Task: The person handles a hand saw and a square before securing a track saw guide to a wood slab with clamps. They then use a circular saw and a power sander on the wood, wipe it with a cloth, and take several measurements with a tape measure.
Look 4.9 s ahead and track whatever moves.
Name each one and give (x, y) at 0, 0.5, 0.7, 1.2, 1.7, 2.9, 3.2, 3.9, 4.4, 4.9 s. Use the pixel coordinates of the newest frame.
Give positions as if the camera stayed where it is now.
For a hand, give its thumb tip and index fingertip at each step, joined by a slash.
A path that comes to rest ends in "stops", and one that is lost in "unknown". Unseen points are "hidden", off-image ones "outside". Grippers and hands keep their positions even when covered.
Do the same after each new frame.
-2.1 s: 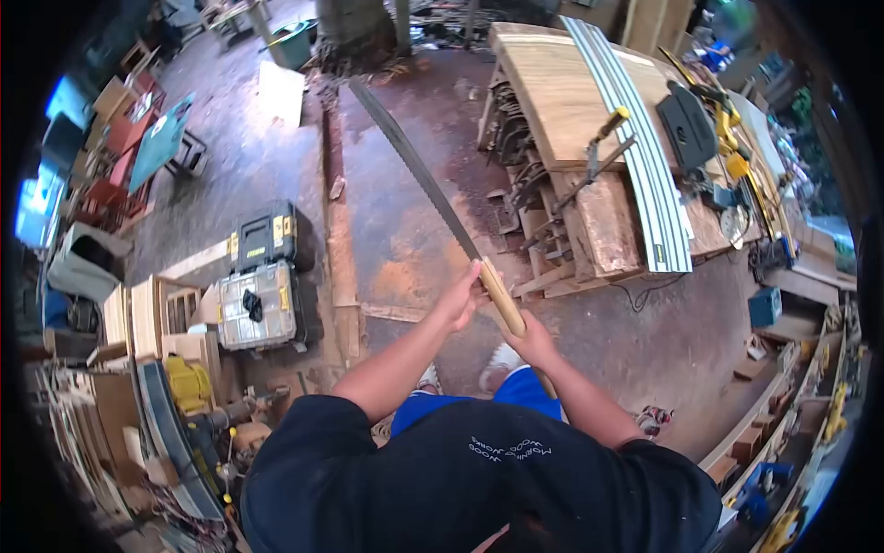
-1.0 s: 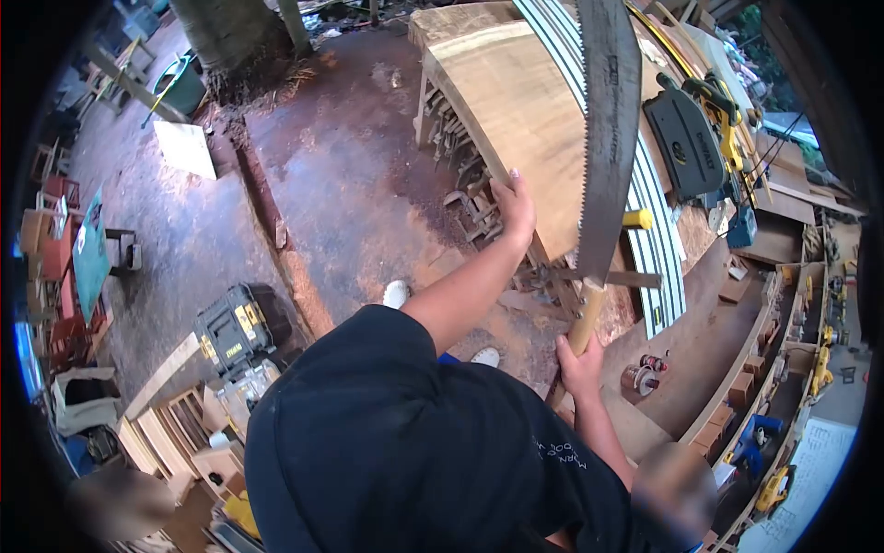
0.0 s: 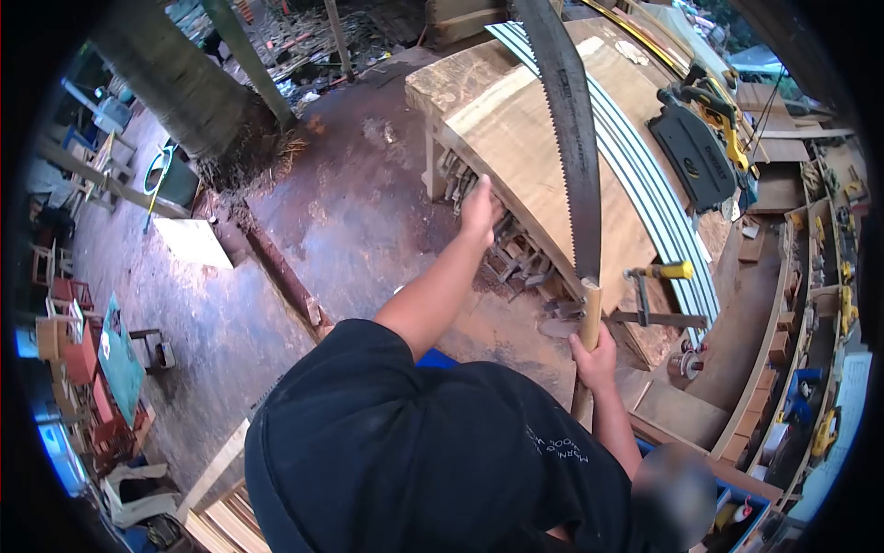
hand saw with wooden handle: (590, 281) (513, 195) (495, 178) (497, 196) (552, 276) (552, 232) (579, 276) (595, 305) stops
left hand: (485, 176)/(493, 184) (444, 123)/(458, 132) (444, 125)/(457, 129) (462, 117)/(459, 130) (486, 153)/(482, 155) (528, 207)/(537, 220) (553, 232)/(559, 244) (563, 251)/(560, 249) (527, 222)/(540, 225) (523, 228)/(531, 229)
right hand: (569, 339)/(578, 333) (489, 255)/(499, 252) (473, 240)/(483, 236) (488, 261)/(498, 256) (542, 338)/(549, 333) (533, 296)/(543, 294) (561, 338)/(569, 333) (576, 364)/(583, 355) (584, 361)/(590, 347) (585, 358)/(593, 344)

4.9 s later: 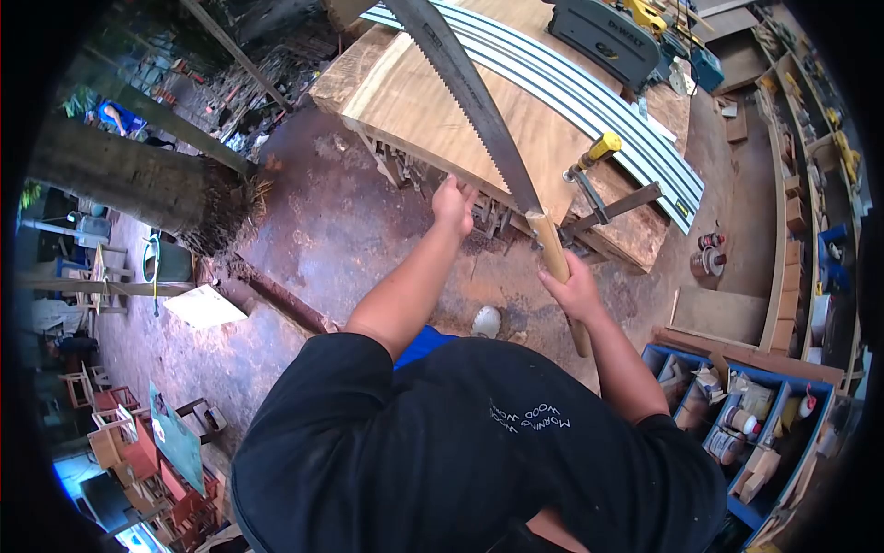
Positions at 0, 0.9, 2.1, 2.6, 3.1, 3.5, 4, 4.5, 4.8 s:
hand saw with wooden handle: (536, 213) (506, 191) (430, 137) (515, 149) (377, 191) (246, 210) (223, 137) (294, 0) outside
left hand: (446, 174)/(458, 172) (469, 199)/(478, 207) (430, 125)/(434, 117) (461, 126)/(471, 121) (343, 186)/(357, 173) (252, 206)/(262, 197) (210, 133)/(223, 127) (203, 210)/(204, 207) (217, 152)/(220, 156)
right hand: (541, 275)/(549, 259) (536, 258)/(544, 241) (561, 417)/(545, 412) (621, 407)/(604, 407) (621, 304)/(616, 298) (424, 199)/(421, 184) (264, 168)/(276, 159) (275, 47)/(282, 47) (309, 10)/(314, 13)

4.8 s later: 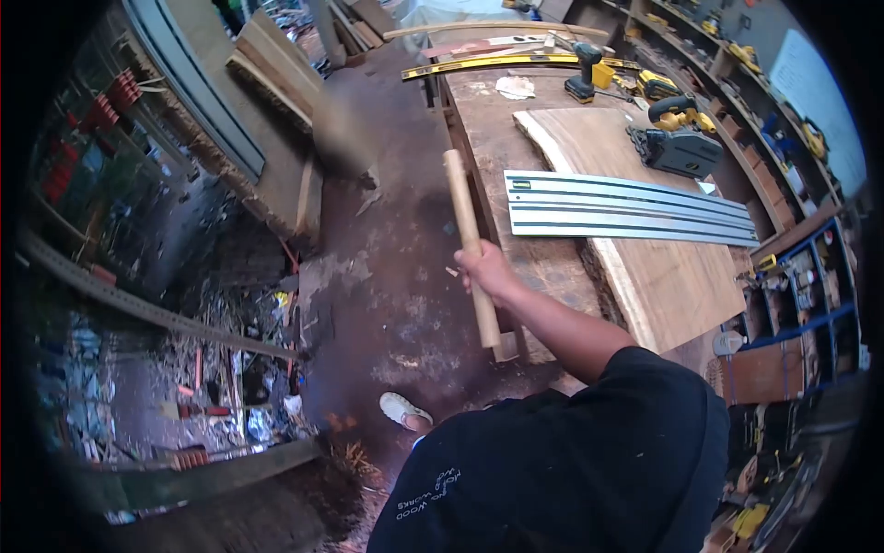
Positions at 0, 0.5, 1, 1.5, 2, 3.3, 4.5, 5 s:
hand saw with wooden handle: (452, 158) (473, 112) (498, 82) (505, 81) (513, 88) stops
aluminium track saw guide rail: (642, 210) (642, 210) (642, 210) (642, 210) (652, 237) (629, 217) (653, 211) (653, 211)
left hand: (365, 486)/(366, 485) (282, 344)/(283, 343) (281, 273)/(284, 281) (304, 181)/(307, 185) (372, 122)/(375, 129) (539, 159)/(557, 161) (779, 281)/(768, 255) (779, 266)/(771, 264)
right hand: (457, 255)/(464, 256) (440, 182)/(452, 186) (452, 113)/(467, 121) (453, 95)/(468, 102) (482, 172)/(504, 185) (513, 246)/(511, 253) (615, 551)/(609, 549) (748, 428)/(743, 427)

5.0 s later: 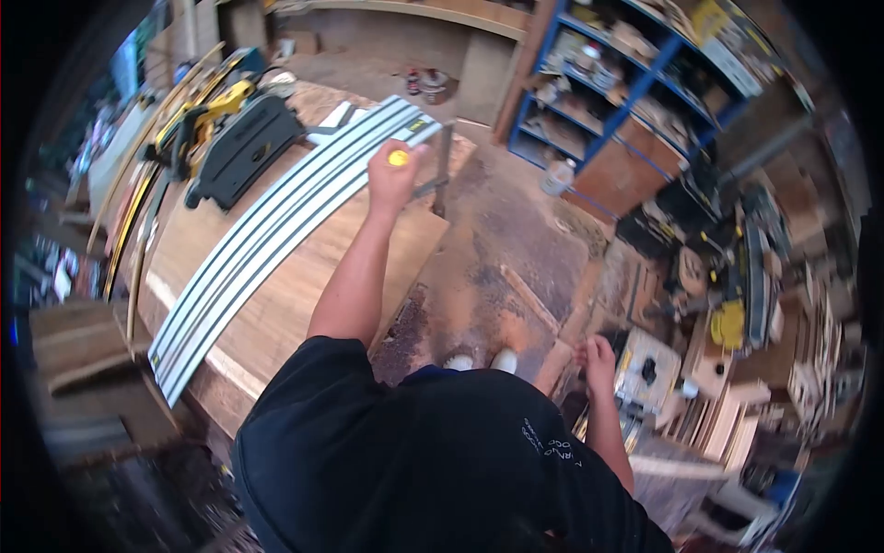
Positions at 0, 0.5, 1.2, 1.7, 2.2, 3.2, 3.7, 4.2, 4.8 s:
bar clamp with yellow handle: (431, 182) (440, 168) (432, 124) (466, 86) (462, 147) outside (273, 14) (227, 57) (243, 72)
aluminium track saw guide rail: (269, 221) (269, 221) (269, 221) (269, 221) (269, 221) (269, 221) (298, 222) (299, 196) (294, 182)
left hand: (425, 148)/(410, 159) (423, 158)/(421, 146) (410, 141)/(400, 144) (413, 158)/(382, 168) (416, 160)/(381, 162) (391, 137)/(375, 144) (403, 129)/(387, 151) (381, 117)/(368, 135) (408, 108)/(409, 126)
right hand: (589, 341)/(585, 338) (456, 122)/(441, 117) (441, 159)/(448, 161) (439, 157)/(449, 160) (430, 149)/(448, 160) outside outside (233, 33)/(234, 34) (258, 74)/(266, 76)

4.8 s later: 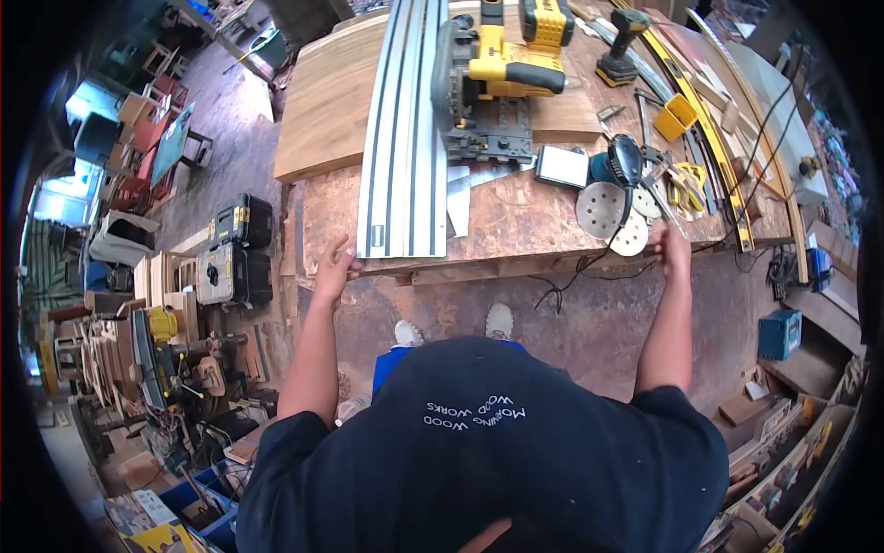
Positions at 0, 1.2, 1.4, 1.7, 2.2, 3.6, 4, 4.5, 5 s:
metal try square with dark handle: (461, 184) (478, 232) (417, 227) (278, 242) (275, 196) (294, 167) (292, 164) (291, 163) (239, 264)
left hand: (352, 251)/(347, 236) (279, 306)/(284, 294) (280, 295)/(288, 277) (259, 267)/(261, 243) (263, 214)/(257, 197) (275, 182)/(272, 165) (275, 182)/(271, 165) (275, 184)/(270, 167) (236, 277)/(235, 271)
right hand: (669, 218)/(659, 229) (492, 276)/(499, 262) (416, 297)/(422, 277) (282, 283)/(283, 263) (328, 233)/(345, 208) (327, 229)/(338, 206) (329, 229)/(341, 205) (329, 229)/(343, 205) (267, 158)/(285, 134)

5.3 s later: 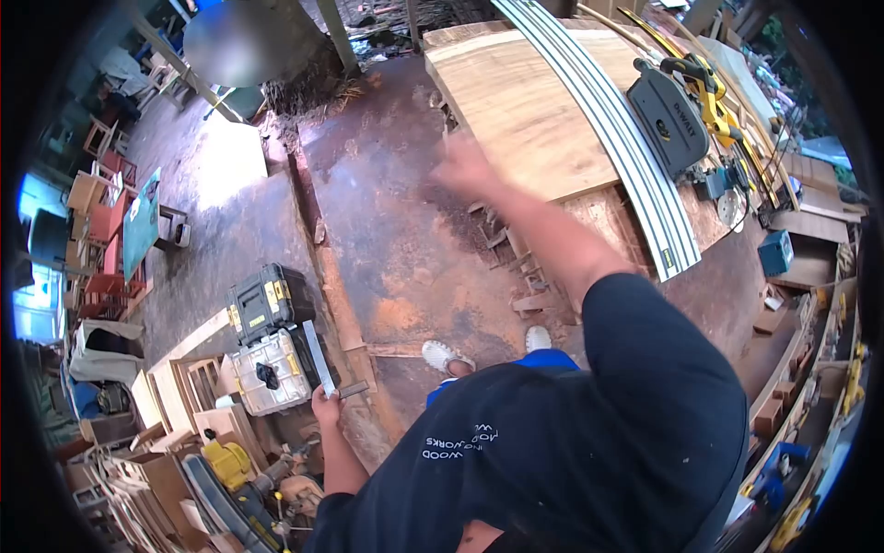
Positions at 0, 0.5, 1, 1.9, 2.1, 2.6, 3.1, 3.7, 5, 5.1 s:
metal try square with dark handle: (323, 373) (303, 294) (316, 196) (427, 9) (451, 14) (464, 6) (434, 18) (434, 18) hidden hidden
aluminium track saw guide rail: (615, 118) (615, 118) (615, 118) (615, 118) (615, 118) (600, 120) (542, 151) (424, 285) (488, 538) (514, 538)
left hand: (336, 395)/(328, 387) (311, 323)/(302, 312) (312, 223)/(309, 216) (419, 25)/(424, 26) (443, 32)/(446, 30) (455, 27)/(456, 25) (518, 12)/(527, 23) (519, 78)/(546, 105) (498, 339)/(522, 353) (509, 350)/(533, 360)
right hand: (452, 172)/(457, 166) (444, 166)/(450, 151) (423, 171)/(418, 154) (618, 230)/(642, 244) (654, 255)/(643, 264) (653, 242)/(655, 247) (470, 176)/(485, 192) (231, 396)/(244, 411) outside outside

